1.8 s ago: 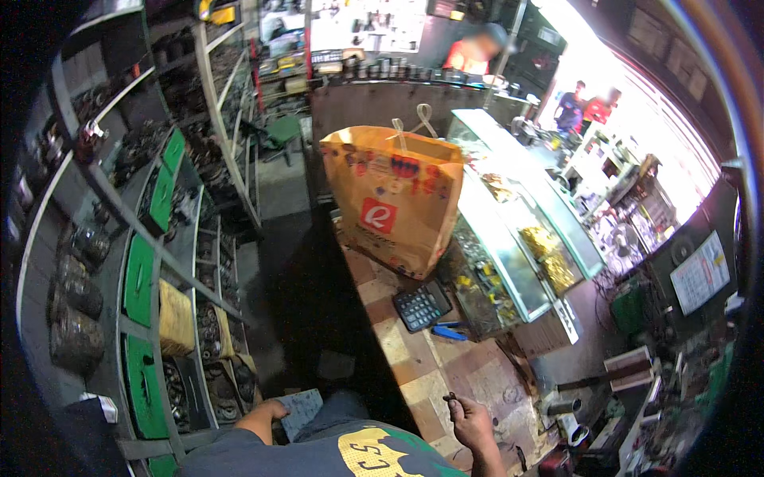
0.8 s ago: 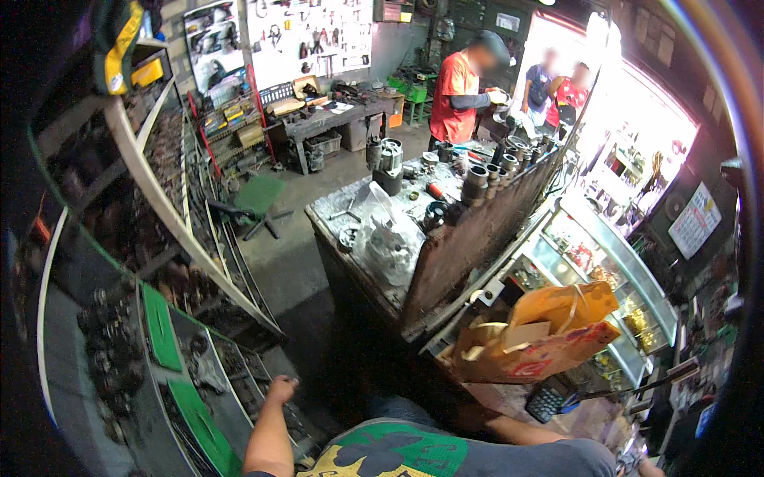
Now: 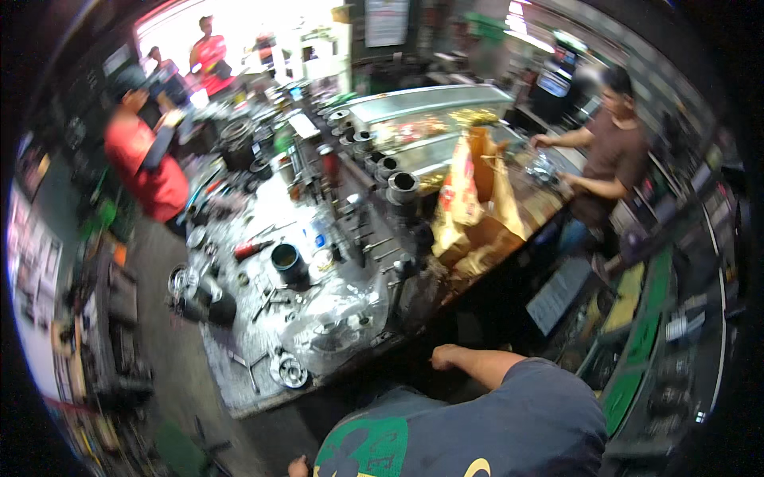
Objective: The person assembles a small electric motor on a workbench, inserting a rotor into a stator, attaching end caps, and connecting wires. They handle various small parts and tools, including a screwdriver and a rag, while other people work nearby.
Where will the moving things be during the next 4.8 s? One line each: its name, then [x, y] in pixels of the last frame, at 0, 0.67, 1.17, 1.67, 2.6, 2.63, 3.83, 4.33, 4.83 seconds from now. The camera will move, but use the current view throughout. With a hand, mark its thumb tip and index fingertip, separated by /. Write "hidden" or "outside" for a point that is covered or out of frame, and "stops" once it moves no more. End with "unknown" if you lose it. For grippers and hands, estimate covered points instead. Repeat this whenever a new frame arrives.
metal motor rotor (armature): hidden hidden [213, 284] [213, 284] [231, 295] [231, 295] [238, 306] [235, 302] [230, 301]
thin orange hacksaw blade: hidden hidden hidden hidden [182, 363] [178, 358] [194, 345] [190, 343] [177, 339]
left hand: [308, 449]/[308, 451] [255, 407]/[256, 411] [193, 419]/[190, 419] [180, 313]/[183, 304] [233, 283]/[242, 284] [232, 283]/[241, 285] [235, 291]/[242, 293] [234, 289]/[241, 290] [230, 286]/[236, 289]
right hand: [433, 365]/[438, 364] [409, 402]/[414, 399] [352, 433]/[358, 435] [306, 474]/[319, 474] [199, 336]/[204, 337] [199, 329]/[204, 329] [217, 315]/[215, 317] [216, 315]/[214, 318] [208, 311]/[207, 313]

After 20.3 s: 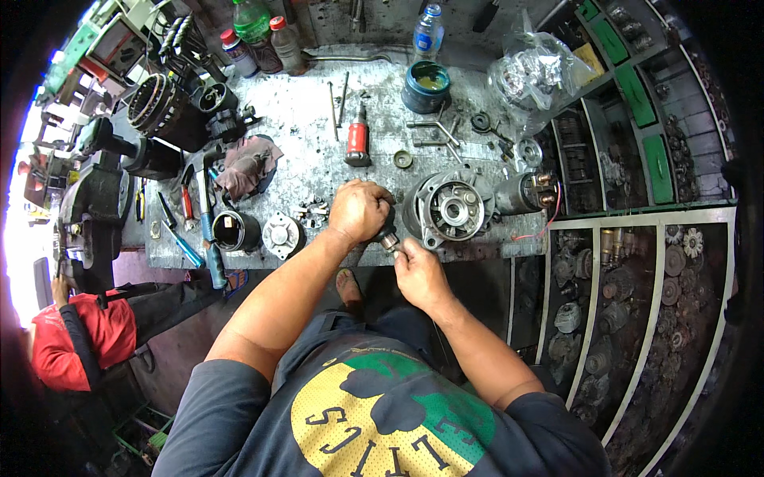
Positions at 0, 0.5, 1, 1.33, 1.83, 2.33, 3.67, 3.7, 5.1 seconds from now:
right hand: [399, 254]/[404, 257] [398, 254]/[403, 255] [402, 261]/[409, 263] [399, 258]/[405, 259] [398, 255]/[404, 257] [399, 255]/[406, 259] [403, 251]/[406, 253] [404, 250]/[407, 252] [408, 268]/[414, 269]

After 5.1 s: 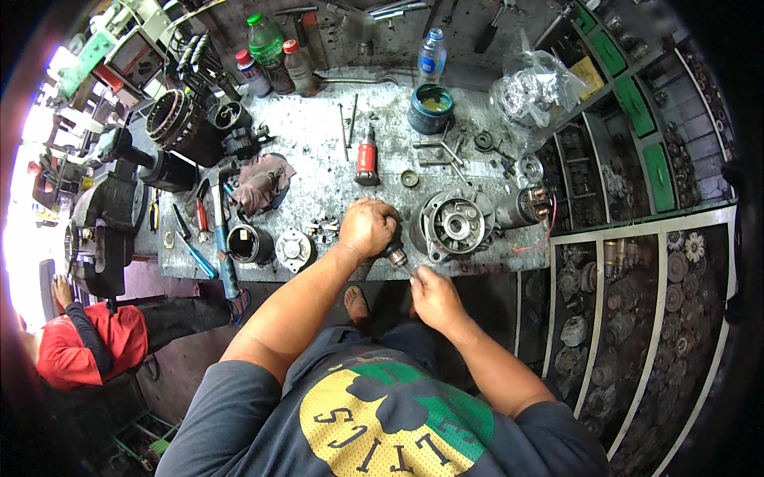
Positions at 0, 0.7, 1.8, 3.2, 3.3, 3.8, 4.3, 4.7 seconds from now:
metal motor rotor (armature): [392, 246] [369, 248] [237, 283] hidden hidden [286, 324] [298, 338] [287, 366]
thin orange hacksaw blade: hidden [522, 266] [506, 233] stops
dirty pinkish rag: [263, 181] [263, 181] [263, 181] [310, 305] [305, 323] [281, 271] [282, 306] [272, 343]
left hand: [389, 220]/[391, 218] [368, 265]/[368, 232] [254, 292]/[258, 279] [322, 330]/[327, 291] [313, 348]/[332, 304] [279, 344]/[309, 300] [302, 319]/[309, 296] [297, 373]/[308, 319]
right hand: [415, 282]/[420, 283] [514, 267]/[516, 256] [418, 311]/[416, 300] [306, 292]/[310, 272] [307, 304]/[310, 283] [300, 243]/[296, 234] [278, 283]/[283, 266] [274, 318]/[286, 298]

